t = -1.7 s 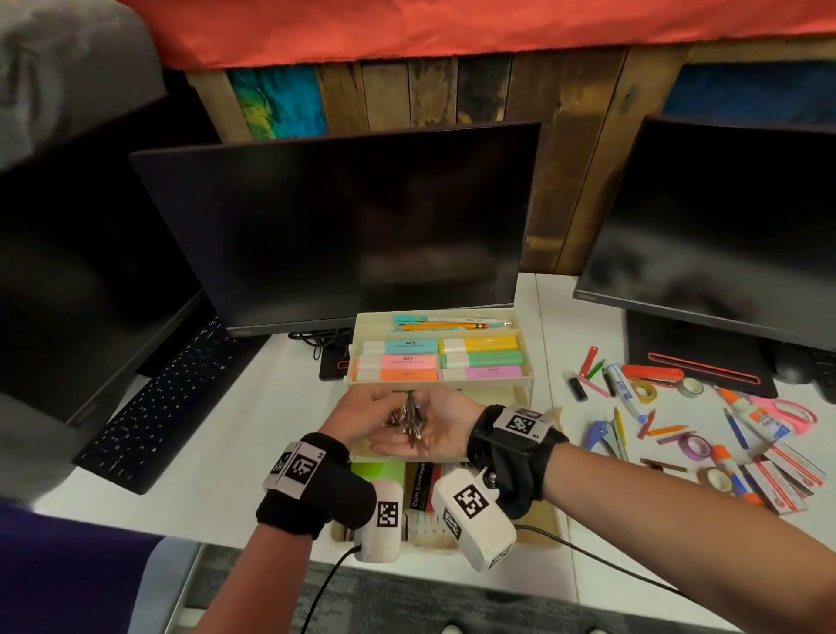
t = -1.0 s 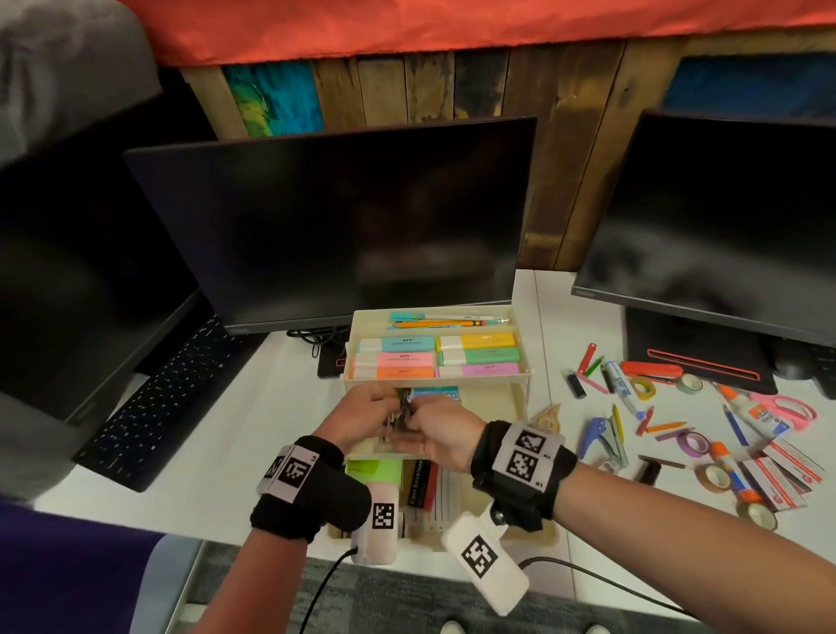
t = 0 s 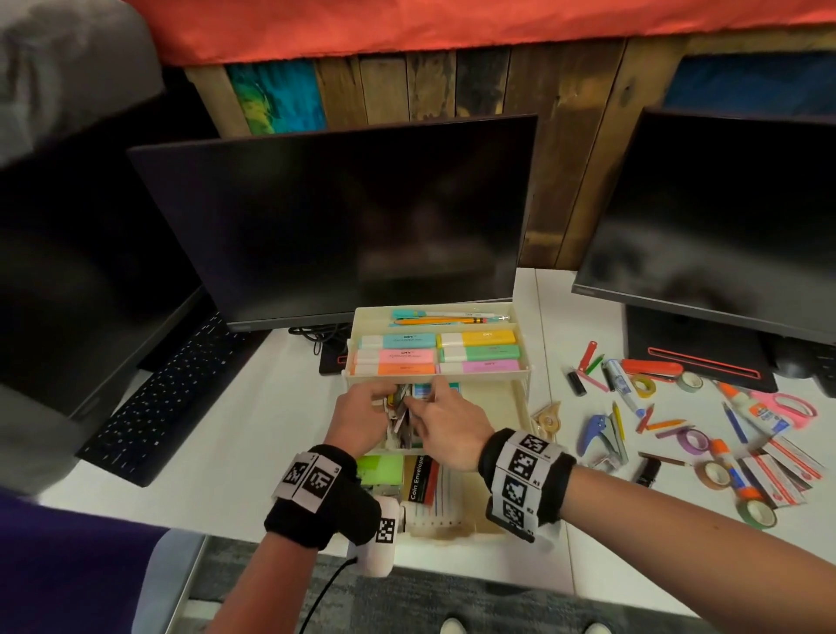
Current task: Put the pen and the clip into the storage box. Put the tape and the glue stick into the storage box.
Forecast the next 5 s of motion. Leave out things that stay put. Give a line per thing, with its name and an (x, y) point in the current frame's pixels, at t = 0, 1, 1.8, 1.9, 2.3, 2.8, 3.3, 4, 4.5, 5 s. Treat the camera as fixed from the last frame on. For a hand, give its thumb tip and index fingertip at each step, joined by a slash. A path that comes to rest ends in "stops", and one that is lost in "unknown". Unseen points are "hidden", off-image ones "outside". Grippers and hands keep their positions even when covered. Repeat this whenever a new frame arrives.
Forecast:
pink clip: (593, 382) (593, 382) (593, 382) (593, 382) (593, 382) (593, 382) (593, 382) (593, 382) (642, 385) (697, 389)
left hand: (377, 413)/(395, 385) (388, 412)/(396, 396) (375, 403)/(385, 399) (381, 397)/(386, 396) (593, 407)/(594, 411) (374, 406)/(375, 401) (377, 408)/(378, 401) (408, 388)/(398, 402) (614, 375)/(600, 385) (606, 370)/(592, 356)
right hand: (411, 420)/(408, 407) (397, 463)/(408, 429) (395, 442)/(395, 413) (405, 432)/(395, 407) (598, 470)/(580, 455) (603, 445)/(586, 434) (590, 447)/(577, 438) (629, 419)/(621, 419) (590, 373)/(594, 360) (700, 382)/(693, 378)

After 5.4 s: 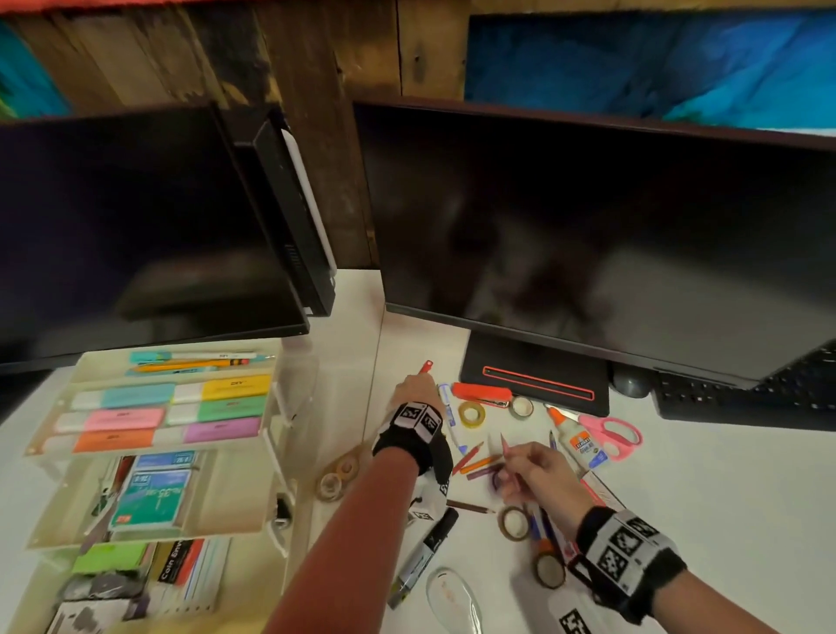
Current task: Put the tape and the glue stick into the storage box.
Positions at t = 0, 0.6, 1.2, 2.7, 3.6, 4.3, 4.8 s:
pink clip: (506, 451) (518, 452) (531, 452) (534, 434) hidden hidden hidden
green clip: (423, 389) (413, 394) hidden hidden hidden (394, 468) (149, 474)
red clip: (466, 459) (472, 475) (485, 473) hidden hidden hidden hidden
orange clip: (481, 463) (480, 480) (491, 477) hidden (602, 445) hidden hidden
blue clip: (553, 442) (553, 442) (553, 442) (553, 442) (553, 442) (486, 459) (422, 476)
left hand: (429, 394)/(422, 389) (420, 395)/(411, 399) (431, 427)/(407, 416) (479, 483)/(465, 475) (424, 421)/(428, 446) (420, 462)/(400, 495) (169, 469)/(151, 509)
right hand: (513, 459)/(507, 460) (474, 444)/(479, 449) (526, 435)/(532, 445) (518, 434)/(525, 450) (592, 416)/(586, 426) (536, 463)/(541, 460) (419, 467)/(415, 494)

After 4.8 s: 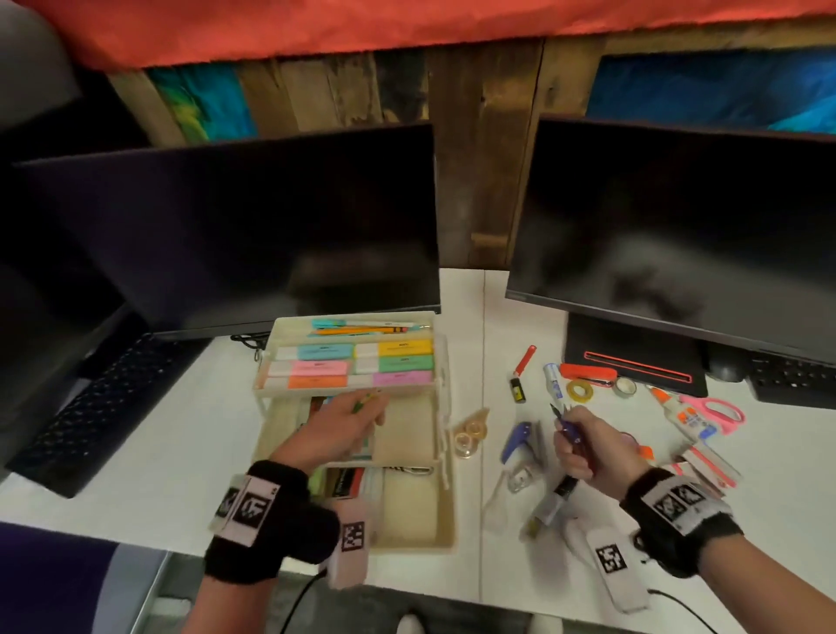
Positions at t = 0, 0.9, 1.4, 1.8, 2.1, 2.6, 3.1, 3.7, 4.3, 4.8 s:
blue clip: (566, 425) (322, 437) (277, 426) (270, 435) hidden hidden hidden hidden hidden (278, 430)
left hand: (390, 394)/(382, 422) (280, 419)/(275, 417) (271, 409)/(273, 431) (266, 420)/(277, 425) (271, 416)/(273, 413) (264, 420)/(265, 420) (269, 458)/(273, 443) (281, 428)/(300, 405) (285, 427)/(305, 407) (378, 397)/(377, 408)
right hand: (564, 417)/(569, 434) (325, 422)/(316, 438) (280, 421)/(266, 437) (282, 422)/(259, 433) (275, 416)/(268, 421) (272, 419)/(256, 422) (295, 465)/(298, 441) (307, 474)/(313, 470) (301, 456)/(309, 444) (398, 423)/(396, 413)

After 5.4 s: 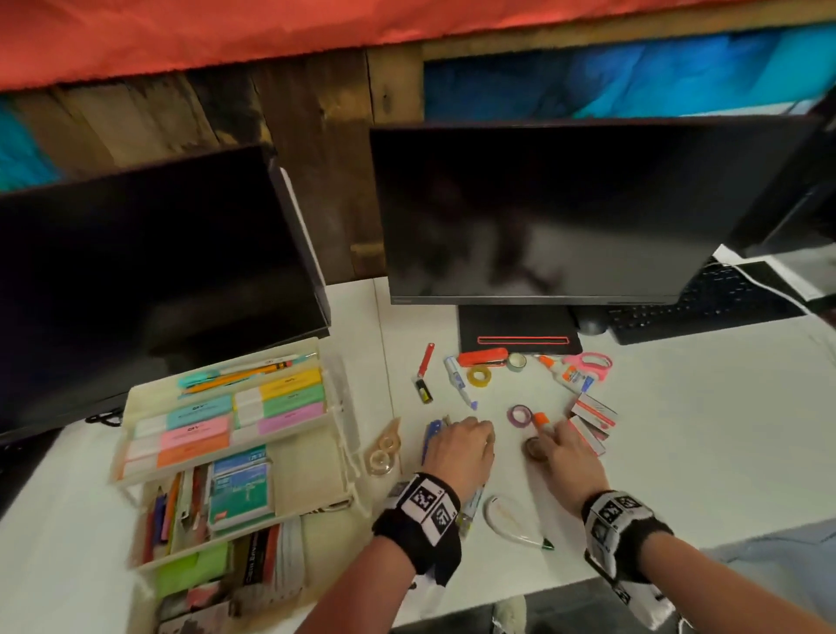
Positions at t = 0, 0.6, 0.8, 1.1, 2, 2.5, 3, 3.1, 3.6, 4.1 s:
purple tape roll: (520, 416) (521, 413) (512, 387) (501, 392) (425, 407) (316, 479) (319, 454) (320, 449) (322, 427) (322, 427)
yellow tape roll: (479, 375) (479, 375) (471, 377) (457, 379) (399, 388) (290, 454) hidden hidden hidden hidden
orange tape roll: (534, 450) (545, 463) (543, 460) (540, 384) (487, 366) (314, 457) (297, 453) (298, 453) (304, 476) (306, 494)
green tape roll: hidden hidden hidden hidden (497, 389) (329, 430) (325, 475) (327, 477) hidden hidden
left hand: (489, 435)/(489, 436) (502, 419)/(515, 404) (500, 396)/(509, 384) (488, 396)/(496, 385) (431, 418)/(427, 411) (329, 499)/(313, 504) (317, 482)/(315, 473) (314, 473)/(314, 457) (300, 507)/(307, 472) (299, 490)/(309, 448)
right hand: (535, 458)/(534, 433) (554, 497)/(550, 481) (553, 470)/(545, 466) (544, 400)/(543, 394) (489, 381)/(489, 372) (331, 476)/(319, 469) (313, 467)/(301, 459) (312, 470)/(303, 460) (315, 485)/(306, 482) (319, 494)/(310, 494)

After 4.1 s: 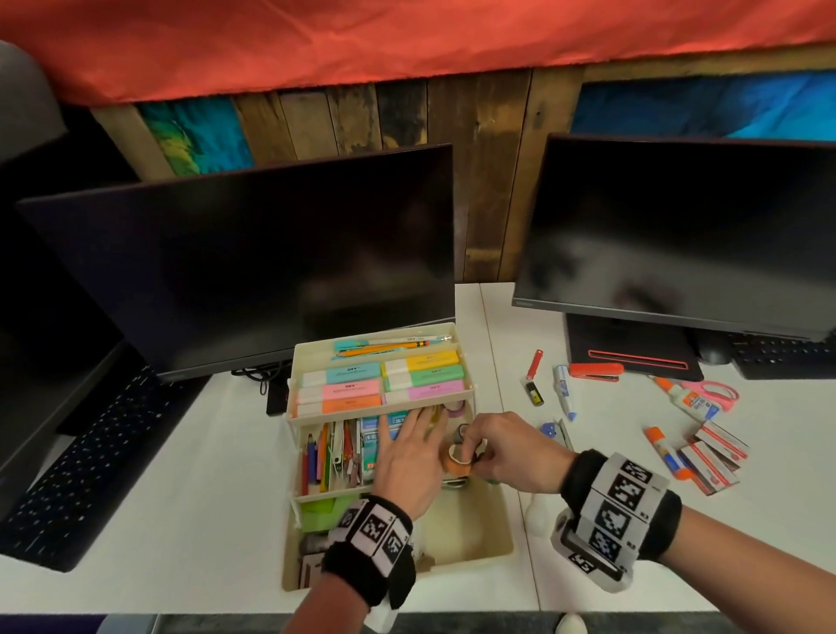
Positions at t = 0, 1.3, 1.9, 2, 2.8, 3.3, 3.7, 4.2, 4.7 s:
orange tape roll: (457, 459) hidden (433, 460) stops
left hand: (440, 458)/(445, 422) (476, 448)/(469, 454) (535, 465)/(530, 469) (544, 464)/(538, 469) (452, 485)/(450, 487) (449, 482)/(443, 487) (454, 471)/(451, 472) (616, 468)/(608, 470) (570, 440)/(564, 433)
right hand: (471, 460)/(462, 459) (525, 440)/(517, 427) (578, 479)/(555, 455) (572, 505)/(551, 478) (453, 449)/(467, 446) (450, 449)/(449, 419) (461, 448)/(453, 433) (685, 481)/(684, 464) (664, 462)/(676, 458)

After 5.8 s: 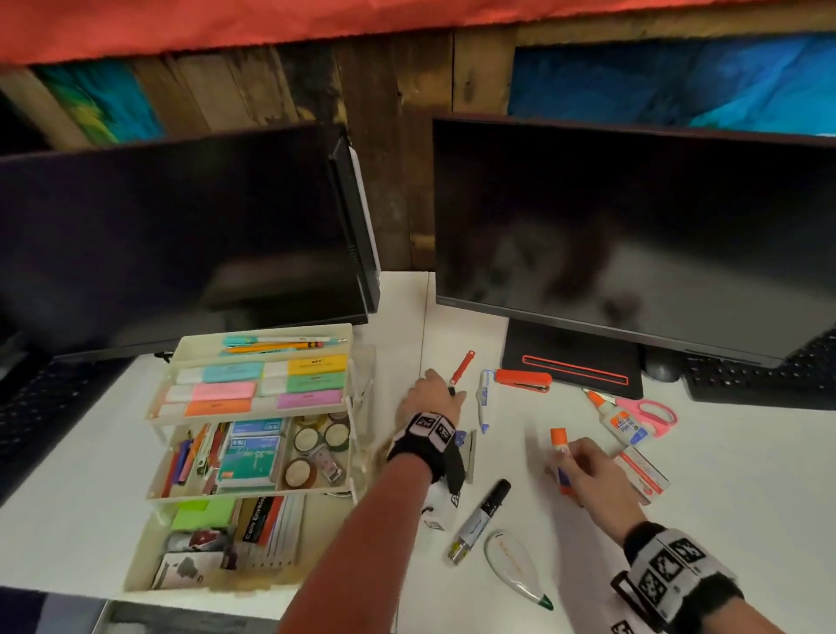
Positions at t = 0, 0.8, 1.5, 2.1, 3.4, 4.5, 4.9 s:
orange-capped glue stick: (562, 459) (467, 470) (257, 543) (215, 588) (265, 532) (148, 548) (180, 550)
small black and yellow item: (423, 424) (349, 494) (261, 579) hidden (261, 579) (261, 579) hidden
black-capped clear glue pen: (478, 522) (478, 522) (478, 522) (478, 522) (389, 526) (198, 581) (213, 579)
left hand: (462, 392)/(436, 385) (354, 500)/(350, 489) (242, 561)/(269, 555) (212, 527)/(228, 523) (249, 536)/(271, 502) (150, 563)/(184, 528) (199, 549)/(204, 526)
right hand: (558, 451)/(563, 466) (484, 460)/(475, 463) (290, 538)/(282, 519) (251, 578)/(244, 566) (397, 508)/(404, 489) (255, 552)/(238, 534) (233, 586)/(225, 563)

